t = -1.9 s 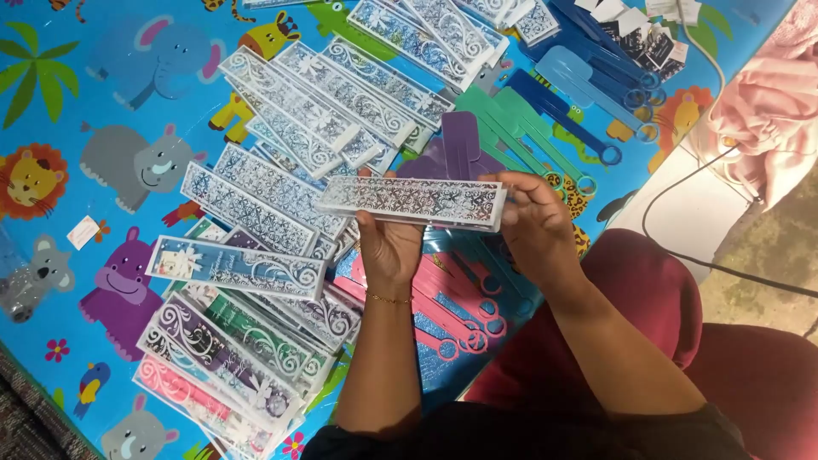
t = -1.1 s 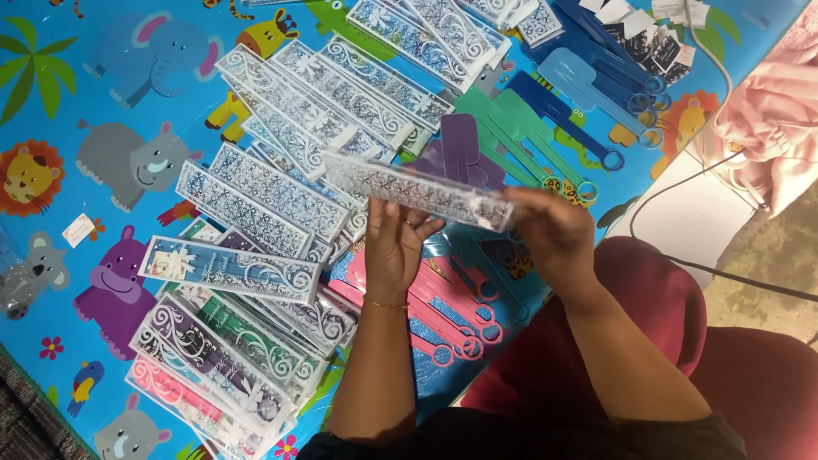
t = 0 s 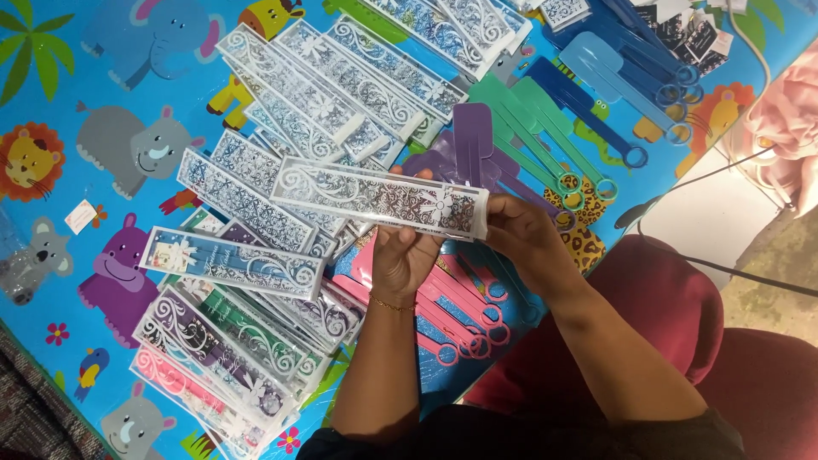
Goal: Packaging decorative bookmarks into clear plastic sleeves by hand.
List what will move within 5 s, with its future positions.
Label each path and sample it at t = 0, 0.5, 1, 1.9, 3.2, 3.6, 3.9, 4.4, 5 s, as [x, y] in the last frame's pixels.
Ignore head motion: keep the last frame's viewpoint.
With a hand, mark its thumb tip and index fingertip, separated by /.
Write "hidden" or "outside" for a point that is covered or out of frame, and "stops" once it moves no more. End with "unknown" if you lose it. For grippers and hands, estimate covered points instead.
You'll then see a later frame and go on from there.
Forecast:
clear plastic sleeve with white floral print: [381, 199] [391, 200] [386, 197] [381, 196] [385, 182] [367, 182] [366, 183] [360, 183] [358, 185]
light blue plastic bookmark with ring end: [622, 84] [622, 84] [622, 84] [622, 84] [613, 102] [523, 234] [526, 243] [529, 228] [529, 221]
left hand: [411, 230]/[398, 173] [413, 230]/[408, 172] [415, 227]/[403, 174] [407, 227]/[397, 172] [421, 227]/[404, 171] [412, 223]/[394, 176] [405, 221]/[383, 174] stops
right hand: [472, 227]/[464, 213] [487, 210]/[466, 220] [469, 221]/[454, 222] [630, 104]/[613, 114] [644, 146]/[635, 140] [585, 237]/[575, 236] [584, 243]/[572, 244] [585, 230]/[572, 228] [589, 226]/[579, 224]

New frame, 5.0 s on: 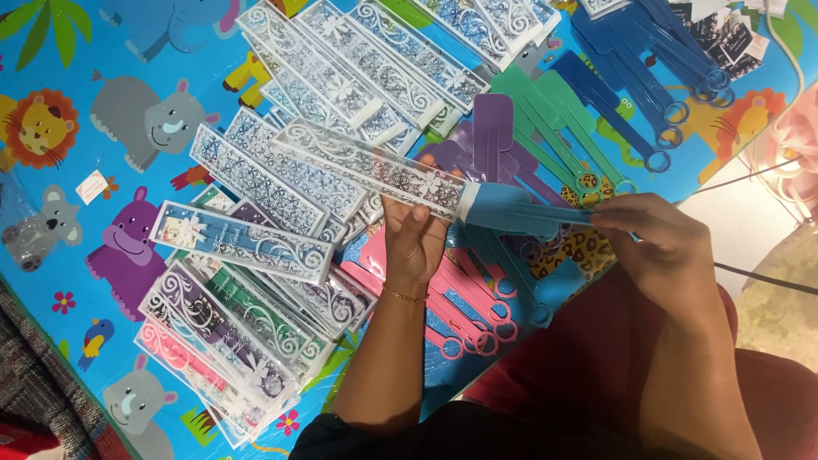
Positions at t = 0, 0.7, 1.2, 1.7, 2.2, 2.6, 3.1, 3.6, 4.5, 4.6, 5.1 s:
clear plastic sleeve with white floral print: [373, 169] [380, 168] [401, 167] [408, 168] [421, 172] [427, 177] [435, 185] [430, 180] [429, 188] [413, 183] [411, 179]
light blue plastic bookmark with ring end: [547, 215] [517, 221] [459, 197] [432, 184] [427, 177] [422, 174] [430, 181] [425, 177] [426, 185] [410, 180] [408, 174]
left hand: [423, 207]/[394, 160] [439, 215]/[407, 160] [454, 227]/[434, 153] [441, 223]/[436, 154] [451, 234]/[456, 164] [466, 241]/[463, 166] [474, 252]/[476, 174] [471, 251]/[473, 171] [438, 213]/[445, 165] [429, 210]/[433, 162] [416, 204]/[459, 190]
right hand: [607, 225]/[597, 221] [580, 238]/[569, 233] [520, 255]/[510, 227] [530, 260]/[527, 230] [490, 249]/[495, 197] [497, 257]/[484, 224] [502, 258]/[486, 227] [510, 240]/[485, 241] [484, 262]/[487, 248] [502, 263]/[495, 245] [738, 47]/[724, 49]

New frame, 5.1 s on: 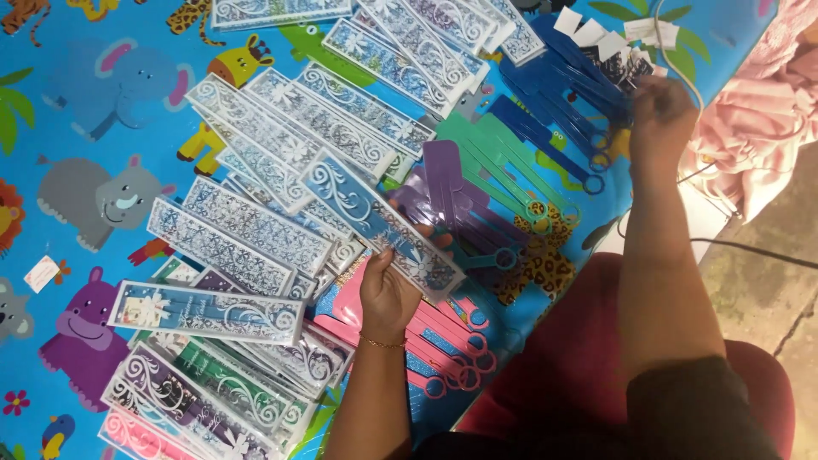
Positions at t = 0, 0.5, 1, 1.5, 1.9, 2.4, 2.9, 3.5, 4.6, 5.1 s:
clear plastic sleeve with white floral print: [381, 226] [390, 227] [376, 216] [348, 224] [355, 225] [361, 227] [367, 230] [377, 232] [382, 232] [386, 233]
light blue plastic bookmark with ring end: [377, 222] [385, 223] [372, 212] [342, 224] [348, 224] [355, 226] [361, 229] [372, 231] [377, 232] [380, 233]
small black printed card: hidden hidden [652, 83] [466, 213] [478, 214] [477, 223] [473, 232] [480, 238] [474, 228] [464, 228]
left hand: [389, 249]/[428, 231] [386, 250]/[436, 228] [362, 237]/[418, 209] [377, 246]/[366, 199] [391, 249]/[371, 198] [398, 254]/[376, 198] [390, 256]/[382, 204] [387, 254]/[388, 203] [410, 258]/[396, 205] [415, 260]/[397, 206]
right hand: [649, 79]/[638, 81] [649, 79]/[658, 73] [680, 85]/[646, 85] [467, 224]/[468, 188] [477, 225]/[470, 192] [489, 224]/[476, 197] [484, 233]/[479, 218] [496, 249]/[486, 212] [493, 236]/[492, 228] [496, 240]/[496, 232]

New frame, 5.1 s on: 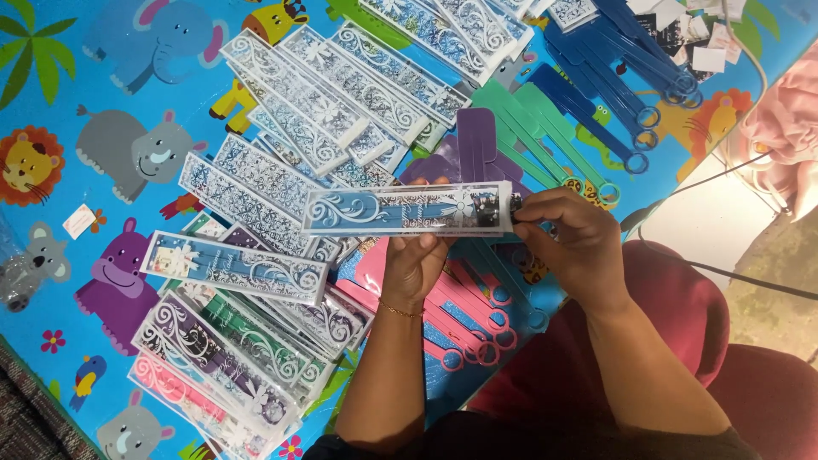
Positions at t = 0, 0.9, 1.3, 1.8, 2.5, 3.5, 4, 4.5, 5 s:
clear plastic sleeve with white floral print: [406, 210] [428, 220] [432, 223] [437, 219] [437, 218] [440, 237] [463, 175] [471, 161] [475, 152]
light blue plastic bookmark with ring end: [401, 210] [423, 219] [427, 221] [432, 218] [432, 217] [437, 234] [463, 172] [471, 156] [476, 147]
small black printed card: [487, 208] [483, 229] [419, 215] [420, 209] [414, 204] [412, 202] [454, 128] [472, 119] [479, 112]
left hand: [434, 238]/[420, 183] [433, 249]/[440, 191] [434, 252]/[446, 191] [430, 244]/[427, 173] [415, 231]/[424, 179] [406, 239]/[446, 193] [431, 256]/[401, 180] [455, 239]/[445, 201] [459, 235]/[464, 220]
right hand: [519, 222]/[520, 214] [514, 229]/[508, 202] [524, 234]/[510, 207] [541, 228]/[524, 201] [522, 252]/[516, 213] [515, 285]/[496, 273] [486, 256]/[471, 243] [492, 237]/[463, 240] [489, 231]/[460, 239]

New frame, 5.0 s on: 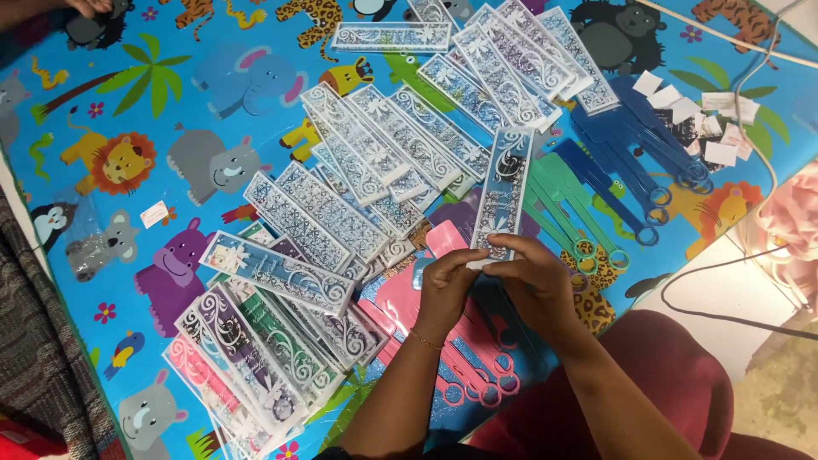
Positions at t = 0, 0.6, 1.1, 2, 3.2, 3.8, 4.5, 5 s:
clear plastic sleeve with white floral print: [502, 195] [504, 195] [496, 197] [493, 189] [486, 177] [476, 192] [481, 200] [472, 189]
light blue plastic bookmark with ring end: [504, 192] [505, 192] [496, 194] [493, 186] [486, 175] [475, 189] [479, 198] [471, 187]
small black printed card: [510, 164] [511, 165] [496, 165] [487, 156] [479, 145] [460, 160] [469, 169] [458, 158]
left hand: [479, 266]/[486, 253] [484, 272]/[488, 257] [488, 270]/[490, 258] [495, 271]/[497, 260] [482, 265]/[489, 258] [487, 278]/[477, 237] [493, 271]/[492, 259] [489, 266]/[491, 251]
right hand: [507, 263]/[480, 266] [501, 273]/[480, 269] [501, 266]/[491, 262] [502, 261]/[500, 253] [508, 258]/[496, 257] [515, 261]/[503, 262] [499, 262]/[497, 262] [498, 261]/[492, 256]

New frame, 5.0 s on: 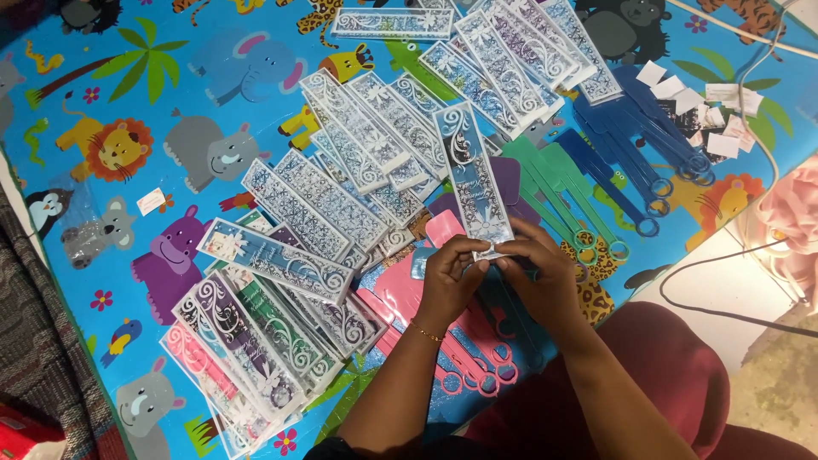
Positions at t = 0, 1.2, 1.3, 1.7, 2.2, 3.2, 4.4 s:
clear plastic sleeve with white floral print: [474, 180] [482, 175] [484, 178] [481, 172] [483, 168] [493, 176] [482, 180]
light blue plastic bookmark with ring end: [473, 178] [481, 172] [483, 175] [480, 170] [482, 166] [491, 173] [480, 178]
small black printed card: [460, 148] [471, 142] [473, 147] [470, 139] [471, 135] [484, 141] [471, 149]

